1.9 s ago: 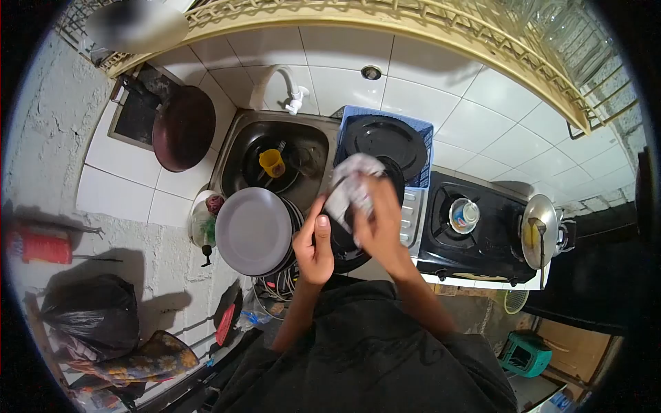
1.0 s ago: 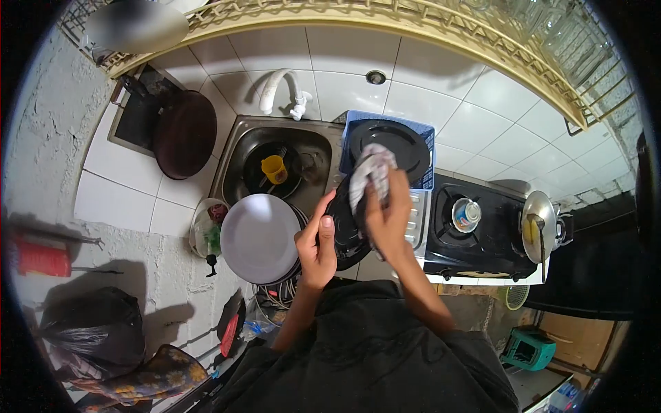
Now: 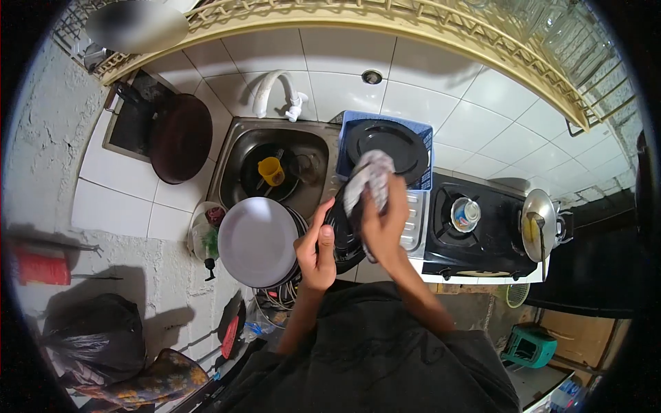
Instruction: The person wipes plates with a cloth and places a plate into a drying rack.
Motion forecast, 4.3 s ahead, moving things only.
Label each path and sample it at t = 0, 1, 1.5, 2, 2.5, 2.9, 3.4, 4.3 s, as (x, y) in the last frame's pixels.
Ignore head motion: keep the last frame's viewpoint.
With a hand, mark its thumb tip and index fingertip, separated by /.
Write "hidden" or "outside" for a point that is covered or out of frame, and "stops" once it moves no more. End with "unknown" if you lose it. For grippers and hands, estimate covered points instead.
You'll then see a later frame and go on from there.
black plate: (357, 218) (366, 224) (366, 226) (366, 218) (360, 220) (370, 215) (350, 190) (340, 197)
white checkered cloth: (369, 180) (366, 193) (383, 193) (355, 199) (370, 178) (351, 193) (339, 242) (375, 221)
left hand: (327, 226)/(326, 200) (333, 231)/(331, 206) (336, 235)/(331, 205) (334, 230)/(330, 203) (322, 223)/(320, 198) (320, 223)/(321, 198) (288, 217)/(293, 187) (278, 222)/(285, 191)
right hand: (371, 192)/(381, 170) (370, 210)/(375, 186) (383, 191)/(393, 172) (360, 217)/(364, 184) (376, 201)/(374, 164) (361, 217)/(358, 181) (354, 263)/(340, 231) (391, 240)/(378, 211)

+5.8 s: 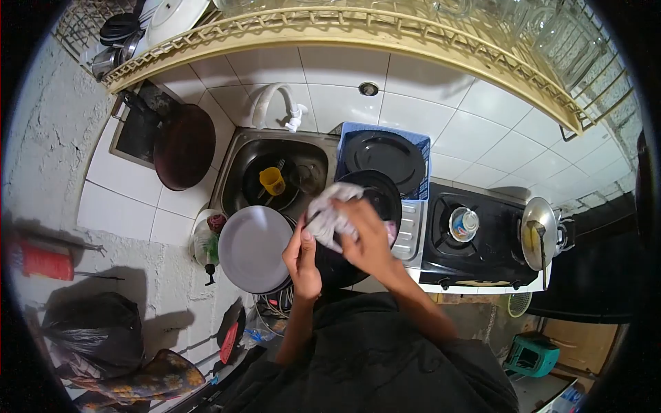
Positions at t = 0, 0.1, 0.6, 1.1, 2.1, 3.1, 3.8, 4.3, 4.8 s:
black plate: (353, 229) (348, 229) (354, 229) (355, 230) (340, 212) (332, 210) (329, 213) (340, 219) (346, 224)
white checkered cloth: (332, 214) (363, 188) (330, 224) (349, 202) (360, 226) (371, 244) (375, 228) (370, 246) (382, 209)
left hand: (308, 230)/(309, 208) (309, 230)/(308, 208) (301, 229)/(309, 207) (307, 232)/(308, 211) (277, 226)/(282, 198) (272, 228)/(274, 199) (266, 230)/(271, 203) (280, 230)/(285, 204) (287, 228)/(291, 204)
right hand: (347, 229)/(336, 202) (369, 197)/(377, 172) (343, 239)/(332, 214) (355, 216)/(349, 186) (370, 246)/(361, 216) (381, 251)/(373, 225) (385, 248)/(372, 223) (389, 253)/(369, 232) (394, 231)/(383, 201)

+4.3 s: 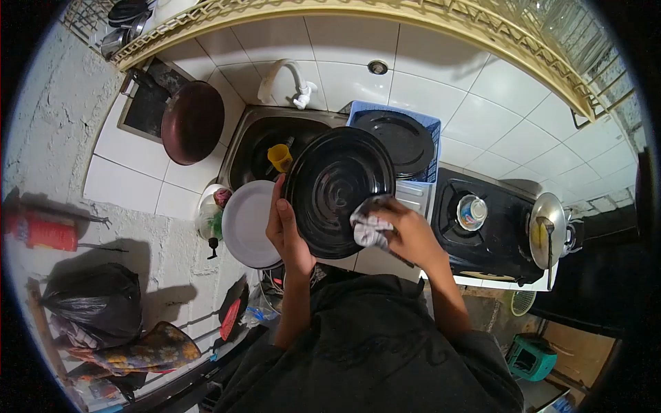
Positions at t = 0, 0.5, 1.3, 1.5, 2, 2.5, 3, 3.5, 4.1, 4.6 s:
black plate: (339, 192) (345, 197) (361, 211) (357, 209) (360, 207) (355, 206) (358, 203) (352, 203) (360, 200) (350, 179)
white checkered cloth: (371, 223) (385, 186) (374, 175) (382, 173) (345, 189) (384, 176) (341, 188) (369, 178) (344, 189) (327, 226)
left hand: (277, 199)/(284, 174) (284, 198)/(290, 175) (321, 201)/(324, 180) (322, 203)/(324, 182) (326, 206)/(325, 183) (327, 209)/(328, 188) (318, 206)/(319, 182) (312, 202)/(316, 179) (302, 196)/(313, 175) (287, 186)/(297, 165)
right hand: (390, 233)/(370, 209) (396, 210)/(386, 178) (383, 196)/(381, 159) (385, 185)/(390, 153) (360, 204)/(353, 170) (387, 174)/(395, 154) (357, 198)/(353, 170) (374, 179)/(383, 155) (353, 206)/(353, 172) (342, 241)/(328, 208)

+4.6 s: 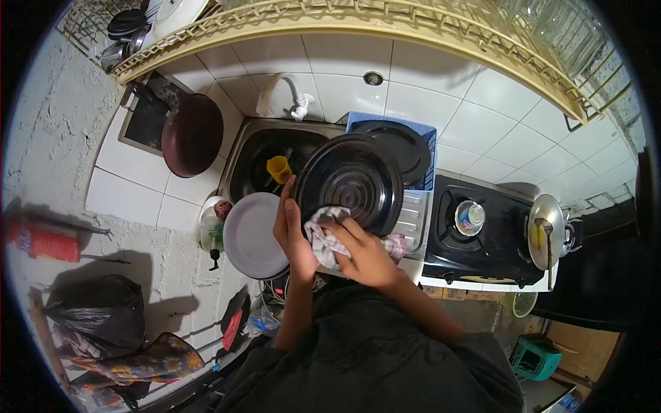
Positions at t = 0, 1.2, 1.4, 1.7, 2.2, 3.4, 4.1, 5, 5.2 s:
black plate: (348, 191) (336, 198) (333, 197) (344, 203) (348, 207) (348, 204) (354, 201) (361, 200) (354, 200)
white checkered cloth: (327, 236) (369, 212) (365, 225) (376, 213) (380, 221) (382, 194) (384, 165) (336, 185) (363, 166)
left hand: (287, 199)/(297, 178) (275, 207)/(280, 183) (272, 209)/(275, 186) (282, 213)/(288, 190) (286, 222)/(290, 200) (289, 208)/(297, 187) (302, 202)/(307, 181) (312, 196)/(316, 176) (314, 196)/(317, 179)
right hand: (342, 251)/(328, 219) (383, 228)/(374, 198) (380, 238)/(368, 212) (387, 223)/(382, 195) (395, 234)/(382, 206) (393, 214)/(386, 183) (392, 184)/(392, 148) (352, 205)/(334, 175) (371, 181)/(368, 146)

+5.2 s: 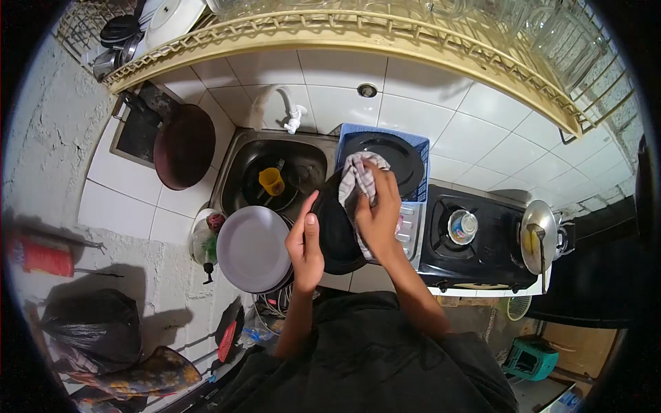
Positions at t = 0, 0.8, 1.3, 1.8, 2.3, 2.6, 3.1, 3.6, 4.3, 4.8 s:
black plate: (350, 217) (358, 220) (371, 222) (356, 231) (342, 238) (342, 240) (342, 239) (341, 232) (340, 209) (340, 209)
white checkered cloth: (358, 183) (358, 184) (357, 201) (367, 199) (359, 200) (366, 200) (367, 198) (374, 195) (370, 227) (339, 261)
left hand: (311, 214)/(312, 196) (314, 217)/(313, 197) (322, 218)/(325, 198) (309, 226)/(313, 205) (307, 235)/(310, 212) (303, 237)/(307, 215) (302, 239)/(306, 216) (294, 230)/(297, 207) (286, 221)/(292, 195) (287, 227)/(286, 203)
right hand: (366, 197)/(364, 162) (368, 204)/(364, 170) (370, 223)/(360, 188) (375, 220)/(377, 186) (367, 217)/(365, 181) (374, 216)/(378, 181) (374, 217)/(373, 184) (378, 216)/(379, 183) (373, 247)/(377, 217) (350, 272)/(347, 243)

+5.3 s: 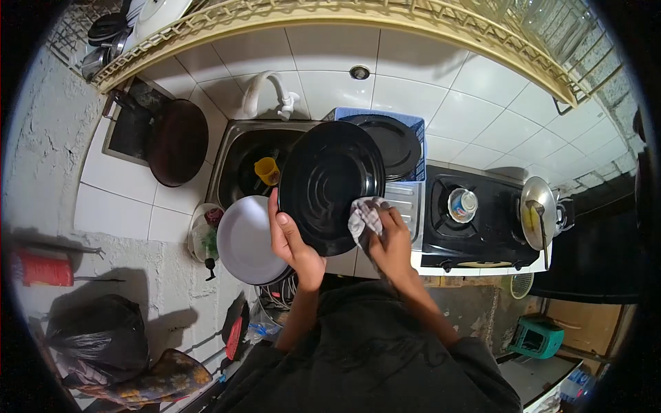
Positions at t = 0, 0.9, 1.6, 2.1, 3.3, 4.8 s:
black plate: (332, 188) (329, 184) (331, 188) (339, 192) (360, 208) (362, 210)
white checkered cloth: (366, 219) (341, 235) (355, 219) (375, 194) (359, 174) (350, 189)
left hand: (278, 215)/(278, 187) (276, 208)/(272, 183) (277, 210)/(282, 185) (282, 204)/(286, 182) (326, 209)/(325, 186) (324, 212)/(324, 187)
right hand: (375, 234)/(372, 203) (358, 246)/(349, 218) (369, 232)/(363, 203) (382, 218)/(378, 187) (367, 189)/(366, 159) (362, 211)/(354, 177)

